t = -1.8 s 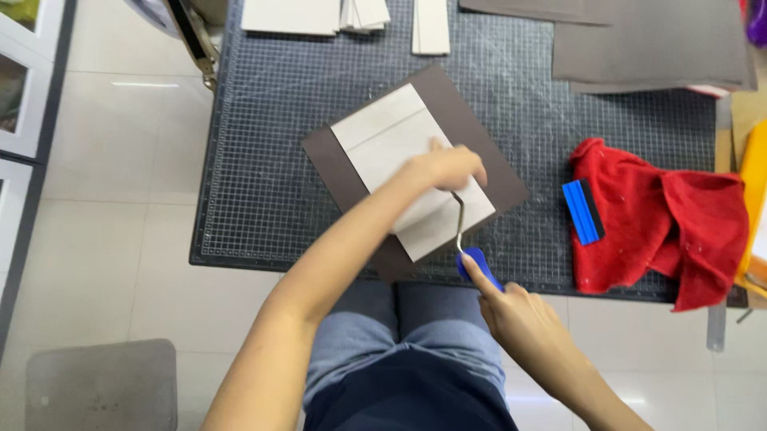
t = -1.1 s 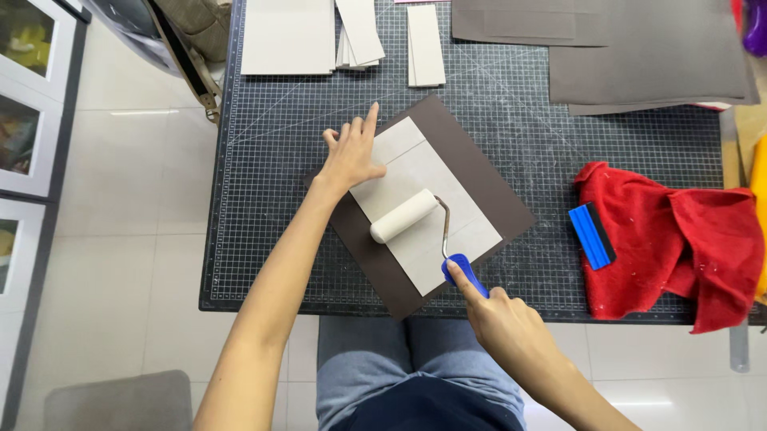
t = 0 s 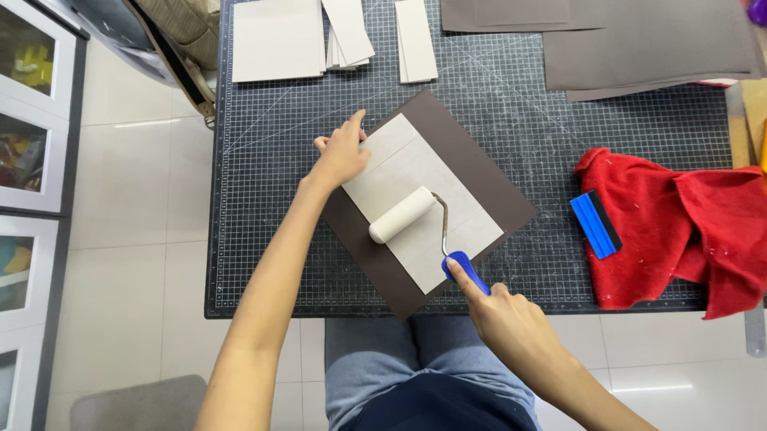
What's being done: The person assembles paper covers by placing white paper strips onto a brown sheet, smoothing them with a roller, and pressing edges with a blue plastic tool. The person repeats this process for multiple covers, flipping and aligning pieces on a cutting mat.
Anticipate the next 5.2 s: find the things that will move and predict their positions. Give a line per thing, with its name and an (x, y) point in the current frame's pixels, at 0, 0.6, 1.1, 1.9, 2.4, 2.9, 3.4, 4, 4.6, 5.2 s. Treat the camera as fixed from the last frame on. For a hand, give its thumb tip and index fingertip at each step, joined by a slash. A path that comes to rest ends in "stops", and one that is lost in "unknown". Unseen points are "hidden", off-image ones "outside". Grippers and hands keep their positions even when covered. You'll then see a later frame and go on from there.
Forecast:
glue roller with blue handle: (446, 251) (380, 199) (389, 203) (499, 321) (526, 331) (583, 272) (565, 340) outside outside outside
narrow off-white board strip: (459, 255) (459, 255) (459, 255) (459, 255) (462, 253) (483, 204) (469, 221) (442, 233) (479, 267) (507, 289)
left hand: (363, 153)/(360, 113) (349, 136)/(364, 115) (322, 145)/(344, 126) (375, 265)/(400, 250) (406, 278)/(406, 264) (440, 273)/(414, 240) (527, 274)/(491, 214) (451, 264)/(461, 231) (422, 273)/(496, 287) (431, 282)/(521, 305)
right hand: (474, 304)/(453, 256) (430, 237)/(405, 197) (433, 242)/(408, 201) (531, 362)/(511, 312) (562, 368)/(550, 314) (620, 332)/(615, 268) (575, 387)/(572, 327) outside (576, 271)/(547, 256) (521, 301)/(489, 278)

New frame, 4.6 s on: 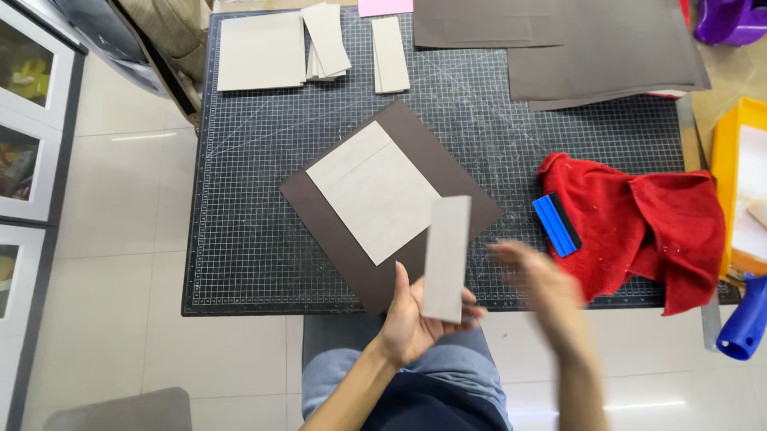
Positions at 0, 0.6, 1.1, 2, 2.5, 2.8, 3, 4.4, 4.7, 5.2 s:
dark brown cover sheet: (391, 207) (391, 207) (396, 208) (381, 221) (387, 209) stops
large square off-white board: (383, 202) (383, 202) (383, 202) (383, 202) (383, 202) (383, 202) (383, 202) (393, 206) (387, 206) (411, 207)
narrow off-white board strip: (446, 259) (470, 278) (514, 260) (462, 212) (451, 207) (452, 203) (452, 203) (447, 190) stops
left hand: (391, 264)/(461, 277) (399, 271)/(483, 292) (299, 182)/(284, 170) (377, 247)/(375, 215) (423, 229)/(432, 186) (425, 233)/(435, 187) (425, 234)/(435, 187) (376, 164)/(374, 162) (377, 147)/(372, 168) (349, 153)/(387, 165)
right hand: (535, 261)/(511, 249) (482, 288)/(457, 270) (539, 273)/(500, 253) (453, 230)/(473, 209) (439, 222)/(466, 195) (440, 221)/(465, 193) (439, 218)/(464, 192) (416, 283)/(411, 261) (414, 278)/(405, 257) (438, 269)/(445, 245)

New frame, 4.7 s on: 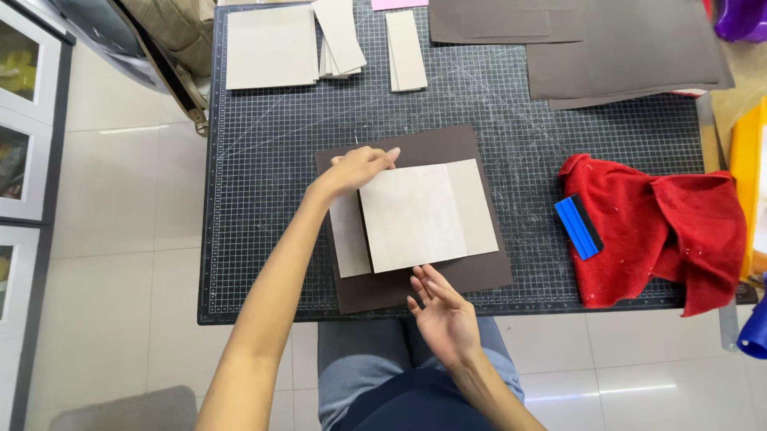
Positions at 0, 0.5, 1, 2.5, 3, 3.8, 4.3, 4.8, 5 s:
dark brown cover sheet: (411, 218) (411, 218) (411, 218) (411, 218) (411, 218) (421, 234) (409, 221) stops
large square off-white board: (412, 218) (443, 222) (465, 208) (418, 232) (420, 232) (414, 221) stops
narrow off-white board strip: (349, 235) (349, 235) (349, 235) (349, 235) (349, 235) (349, 235) (349, 235) (318, 245) (298, 250)
left hand: (394, 153)/(387, 172) (372, 162)/(406, 172) (369, 193)/(403, 184) (398, 194)/(400, 192) (406, 223)/(403, 189) (444, 266)/(413, 192) (446, 319)/(430, 276) (350, 285)/(351, 273) (349, 286)/(348, 270)
right hand: (436, 287)/(424, 264) (462, 279)/(466, 253) (512, 238)/(519, 226) (464, 252)/(457, 268) (465, 251)/(456, 266) (435, 197)/(436, 168) (443, 202)/(467, 175) (350, 173)/(354, 173) (328, 180)/(340, 174)

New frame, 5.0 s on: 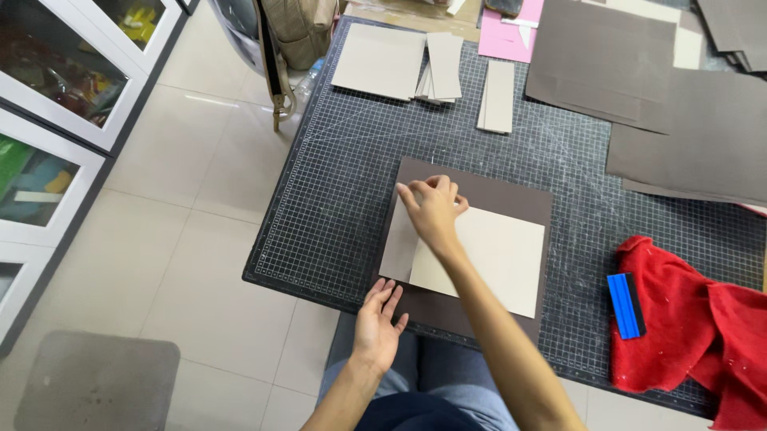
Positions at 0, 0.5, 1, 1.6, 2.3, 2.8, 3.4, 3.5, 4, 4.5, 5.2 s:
narrow off-white board strip: (403, 236) (394, 235) (417, 286) (397, 276) (400, 235) stops
left hand: (386, 292)/(385, 278) (389, 301)/(380, 277) (376, 314)/(409, 329) (406, 320)/(400, 293) (412, 261)/(387, 232) (413, 262)/(388, 231) (399, 268)/(390, 244) (408, 275)/(389, 246) (406, 283)/(405, 237) (445, 246)/(429, 199) (475, 267)/(474, 233)
right hand: (399, 188)/(410, 186) (382, 194)/(404, 186) (402, 354)/(388, 324) (441, 390)/(411, 374) (417, 229)/(421, 205) (417, 226)/(420, 205) (419, 223)/(422, 202) (417, 224)/(423, 202) (441, 232)/(445, 210) (478, 252)/(512, 222) (484, 256)/(501, 231)

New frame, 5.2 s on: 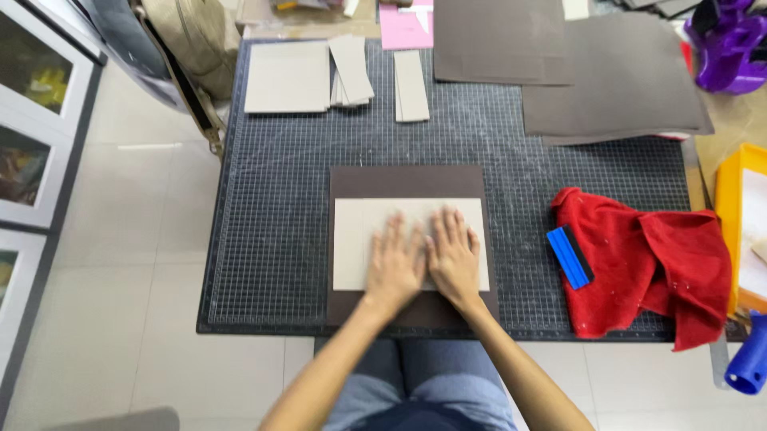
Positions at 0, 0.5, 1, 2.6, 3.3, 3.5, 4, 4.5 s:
dark brown cover sheet: (411, 245) (411, 245) (418, 319) (426, 250) stops
large square off-white board: (410, 244) (410, 244) (418, 321) hidden hidden hidden hidden hidden
narrow off-white board strip: (472, 244) (472, 244) (506, 309) hidden hidden hidden hidden hidden
narrow off-white board strip: (349, 244) (349, 244) (345, 329) hidden hidden hidden hidden hidden
red cloth: (641, 266) (641, 266) (641, 266) (607, 328) (551, 323) (591, 317) (642, 240) (613, 250)
blue plastic squeegee: (569, 256) (569, 256) (569, 256) (569, 256) (569, 256) (569, 256) (569, 256) (555, 279)
left hand: (423, 255)/(414, 222) (343, 296)/(347, 273) (351, 341)/(350, 320) (549, 274)/(583, 258) (558, 306)/(562, 268) (596, 387)/(598, 337) (445, 368)/(448, 299) (410, 334)/(435, 309)
right hand: (428, 242)/(439, 214) (422, 355)/(422, 315) (498, 378)/(480, 371) (580, 344)/(599, 330) (576, 340)/(574, 321) (634, 300)/(645, 324) (586, 225)/(602, 211) (546, 288)/(600, 258)

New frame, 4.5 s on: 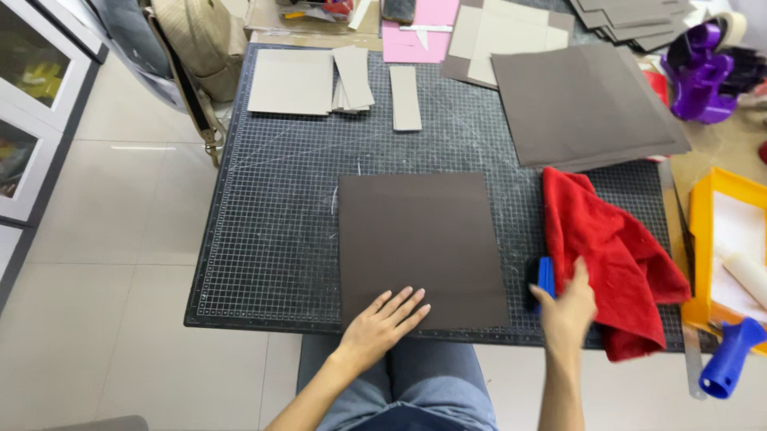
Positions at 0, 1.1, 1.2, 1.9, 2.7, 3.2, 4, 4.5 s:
blue plastic squeegee: (541, 281) (332, 205) (433, 189) (431, 191) (391, 246) (453, 251) (441, 185) (372, 178)
left hand: (400, 325)/(426, 302) (402, 325)/(425, 300) (401, 324)/(424, 299) (391, 333)/(423, 305) (383, 365)/(417, 336) (393, 360)/(421, 312) (397, 327)/(423, 302) (404, 325)/(424, 301)
right hand: (532, 289)/(583, 262) (362, 215)/(363, 199) (438, 206)/(441, 197) (436, 214)/(444, 198) (402, 265)/(397, 255) (445, 270)/(447, 248) (455, 207)/(442, 177) (393, 204)/(373, 181)

